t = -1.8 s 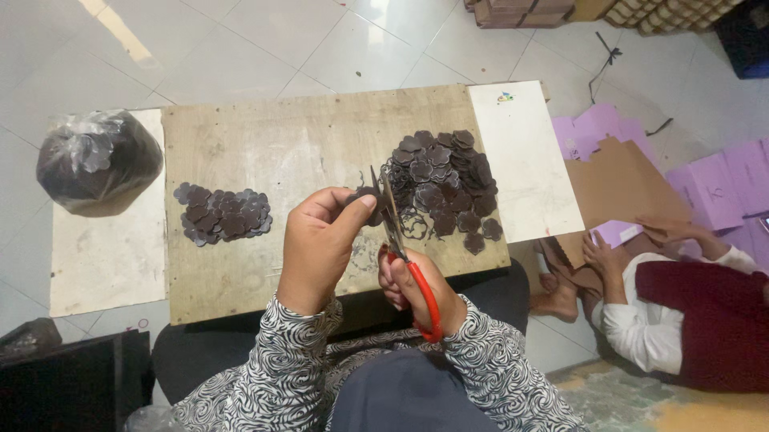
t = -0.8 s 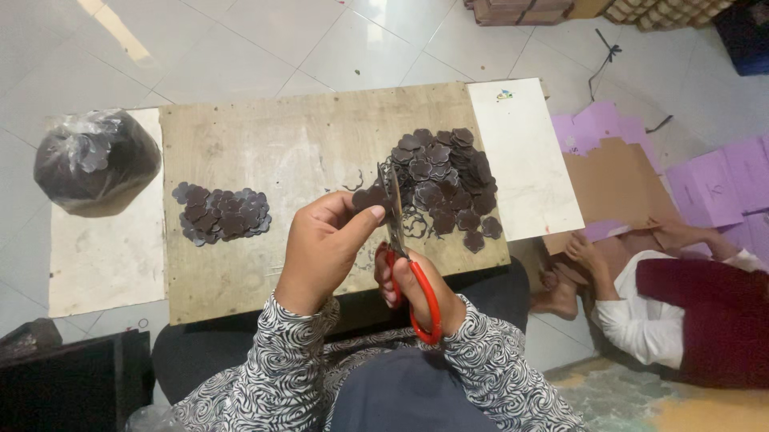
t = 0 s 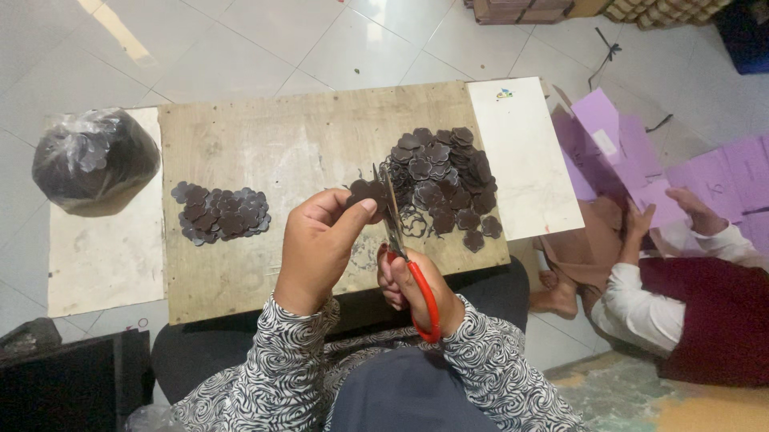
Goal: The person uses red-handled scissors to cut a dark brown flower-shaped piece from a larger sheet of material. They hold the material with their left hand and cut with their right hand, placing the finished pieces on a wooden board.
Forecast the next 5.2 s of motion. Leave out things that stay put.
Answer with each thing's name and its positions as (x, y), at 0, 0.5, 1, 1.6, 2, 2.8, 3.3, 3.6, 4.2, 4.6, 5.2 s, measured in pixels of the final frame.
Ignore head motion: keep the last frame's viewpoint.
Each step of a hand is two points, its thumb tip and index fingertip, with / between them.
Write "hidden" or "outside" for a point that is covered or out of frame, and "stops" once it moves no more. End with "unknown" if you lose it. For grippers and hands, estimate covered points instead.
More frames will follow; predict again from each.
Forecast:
left hand: (368, 203)/(373, 208) (362, 197)/(372, 200) (376, 202)/(380, 209) (371, 199)/(377, 205) (372, 207)/(375, 211) (370, 209)/(371, 216) (368, 208)/(369, 214) (371, 209)/(373, 215) (368, 217)/(364, 231) stops
right hand: (399, 258)/(394, 282) (395, 260)/(388, 285) (401, 257)/(378, 279) (400, 257)/(388, 279) (402, 268)/(387, 281) (401, 269)/(384, 279) (399, 268)/(391, 281) (400, 264)/(391, 278) (396, 268)/(382, 278) (396, 263)/(387, 280) (397, 272)/(380, 277)

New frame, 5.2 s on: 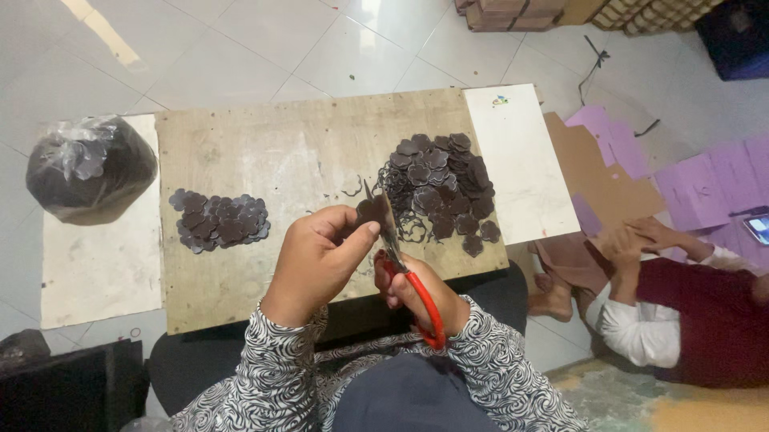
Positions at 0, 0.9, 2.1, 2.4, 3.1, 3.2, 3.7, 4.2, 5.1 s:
dark brown flower-shaped piece: (374, 214) (369, 224) (374, 228) (375, 237) (379, 235) (379, 238) (372, 237) (371, 234) (360, 233)
left hand: (371, 226)/(366, 237) (368, 231)/(368, 232) (371, 233)/(368, 229) (375, 239)/(376, 238) (378, 239)/(382, 236) (377, 240)/(380, 236) (373, 240)/(374, 242) (375, 235)/(374, 235) (359, 229)/(363, 230)
right hand: (399, 278)/(381, 283) (397, 295)/(369, 287) (405, 303)/(372, 298) (405, 293)/(370, 288) (408, 297)/(364, 279) (405, 296)/(366, 282) (403, 289)/(382, 293) (391, 280)/(381, 287) (389, 278)/(379, 291)

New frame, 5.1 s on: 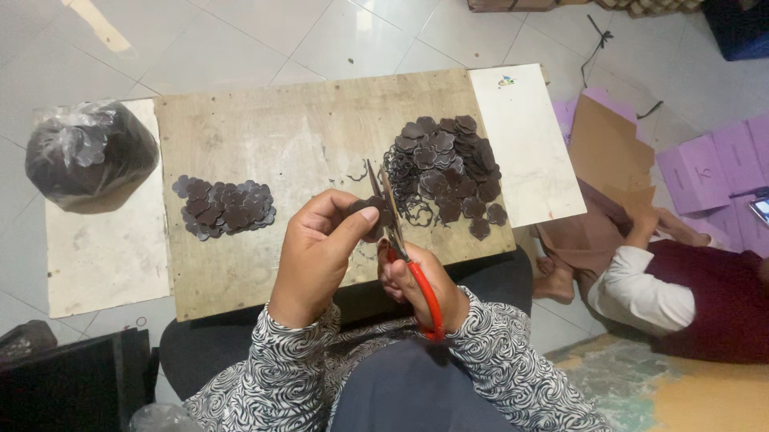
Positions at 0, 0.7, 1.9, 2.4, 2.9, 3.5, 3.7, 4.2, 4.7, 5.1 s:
dark brown flower-shaped piece: (369, 217) (356, 209) (353, 205) (352, 206) (347, 205) (350, 208) (352, 209) (352, 207) (355, 204) (360, 206)
left hand: (368, 214)/(371, 214) (358, 206)/(361, 206) (353, 202)/(358, 202) (352, 203)/(354, 207) (351, 204)/(353, 202) (353, 207)/(358, 213) (356, 208)/(360, 214) (357, 206)/(360, 214) (357, 204)/(357, 199) (359, 208)/(358, 199)
right hand: (398, 262)/(387, 275) (392, 257)/(387, 277) (387, 258)/(380, 275) (385, 260)/(381, 274) (390, 254)/(385, 276) (384, 270)/(379, 276) (384, 268)/(378, 274) (385, 263)/(381, 277) (389, 261)/(384, 275) (392, 258)/(377, 274)

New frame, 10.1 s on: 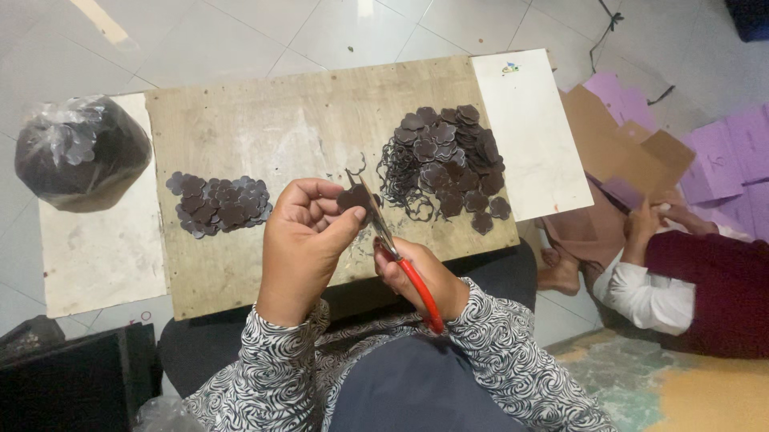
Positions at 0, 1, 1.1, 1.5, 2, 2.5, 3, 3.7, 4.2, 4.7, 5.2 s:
dark brown flower-shaped piece: (357, 203) (361, 205) (361, 205) (363, 210) (367, 212) (370, 216) (375, 215) (379, 215) (377, 215) (365, 212) (364, 215)
left hand: (356, 211)/(341, 191) (361, 214)/(355, 202) (361, 213)/(355, 202) (364, 214)/(361, 210) (367, 215)/(364, 214) (370, 218)/(371, 220) (369, 214)/(369, 212) (375, 216)/(372, 214) (374, 216)/(373, 201) (361, 210)/(360, 195) (360, 214)/(352, 184)

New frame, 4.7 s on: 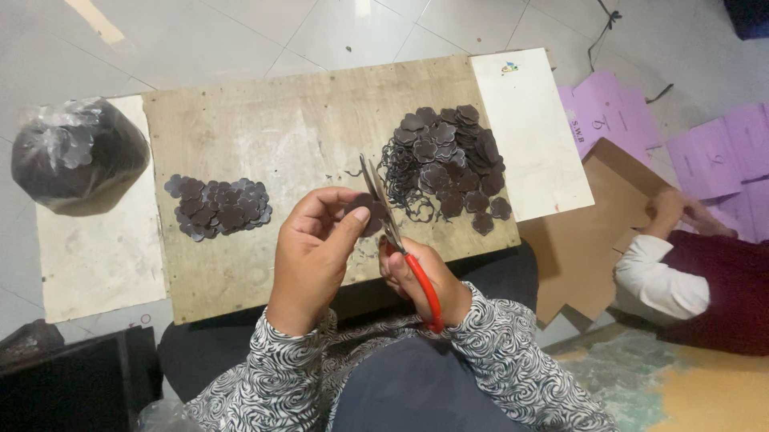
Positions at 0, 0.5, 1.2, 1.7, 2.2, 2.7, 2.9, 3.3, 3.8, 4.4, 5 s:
red-handled scissors: (398, 245) (393, 252) (392, 250) (394, 249) (396, 245) (389, 254) stops
dark brown flower-shaped piece: (365, 214) (364, 216) (367, 215) (369, 212) (349, 209) (343, 204) (344, 209) stops
left hand: (361, 212)/(360, 197) (360, 216)/(351, 186) (364, 214)/(356, 186) (364, 210)/(356, 186) (355, 212)/(339, 179) (347, 211)/(346, 193) (350, 215)/(344, 193) (350, 218)/(337, 193) (347, 218)/(333, 196) (347, 217)/(338, 208) (346, 217)/(334, 206)
right hand: (394, 256)/(386, 271) (393, 267)/(375, 275) (391, 258)/(374, 277) (390, 256)/(380, 278) (393, 254)/(381, 272) (387, 273)/(373, 278) stops

